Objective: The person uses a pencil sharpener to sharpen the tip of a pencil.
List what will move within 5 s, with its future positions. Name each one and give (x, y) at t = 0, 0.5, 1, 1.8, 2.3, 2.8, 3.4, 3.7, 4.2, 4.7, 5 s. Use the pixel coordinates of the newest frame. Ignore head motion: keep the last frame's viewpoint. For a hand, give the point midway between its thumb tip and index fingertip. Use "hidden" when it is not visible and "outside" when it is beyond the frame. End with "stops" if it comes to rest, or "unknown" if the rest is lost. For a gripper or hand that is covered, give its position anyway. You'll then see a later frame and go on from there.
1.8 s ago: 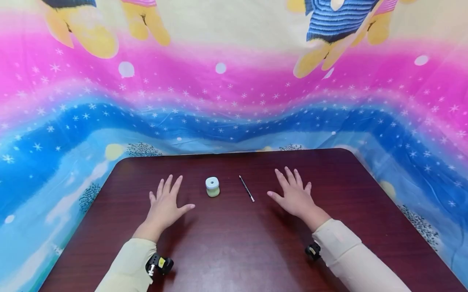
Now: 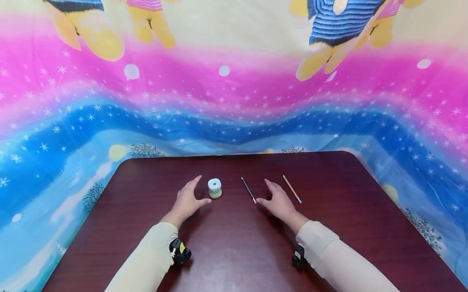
black and silver striped pencil: (249, 190) (249, 190) (249, 190) (249, 190) (249, 191) (249, 191) (248, 190) (248, 191) (250, 189) (252, 183) (253, 181)
left hand: (207, 188) (210, 187) (214, 187) (217, 187) (218, 189) (217, 189) (215, 189) (215, 188) stops
right hand: (264, 189) (259, 192) (257, 193) (255, 195) (254, 198) (254, 199) (256, 198) (255, 199) (257, 197) (262, 190) (264, 187)

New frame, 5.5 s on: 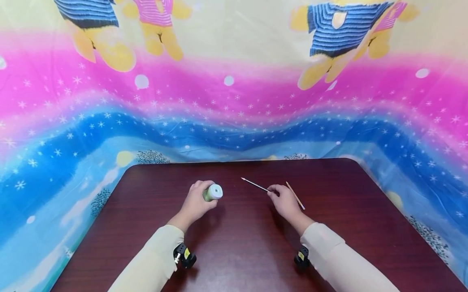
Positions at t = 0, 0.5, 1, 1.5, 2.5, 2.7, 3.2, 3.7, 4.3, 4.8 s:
green and white pencil sharpener: (214, 192) (216, 195) (222, 196) (224, 198) (226, 202) (227, 203) (228, 204) (227, 204) (229, 208) (225, 205)
black and silver striped pencil: (259, 187) (261, 190) (264, 190) (262, 193) (256, 200) (254, 200) (254, 201) (253, 202) (254, 206) (251, 202)
left hand: (218, 194) (221, 196) (226, 197) (230, 199) (233, 204) (234, 205) (235, 206) (234, 206) (237, 209) (233, 205)
right hand: (271, 192) (274, 194) (278, 194) (276, 194) (269, 200) (267, 201) (265, 202) (263, 203) (261, 207) (259, 203)

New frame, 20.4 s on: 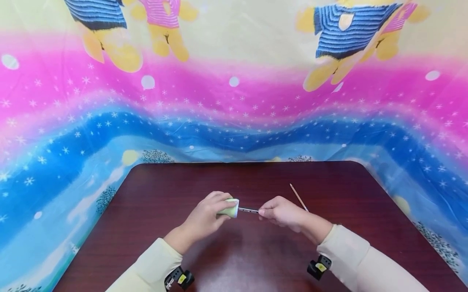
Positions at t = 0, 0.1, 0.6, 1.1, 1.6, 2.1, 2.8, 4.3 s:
right hand: (262, 219) (264, 220) (259, 203) (260, 212) (261, 215) (261, 207) (261, 217) (259, 206)

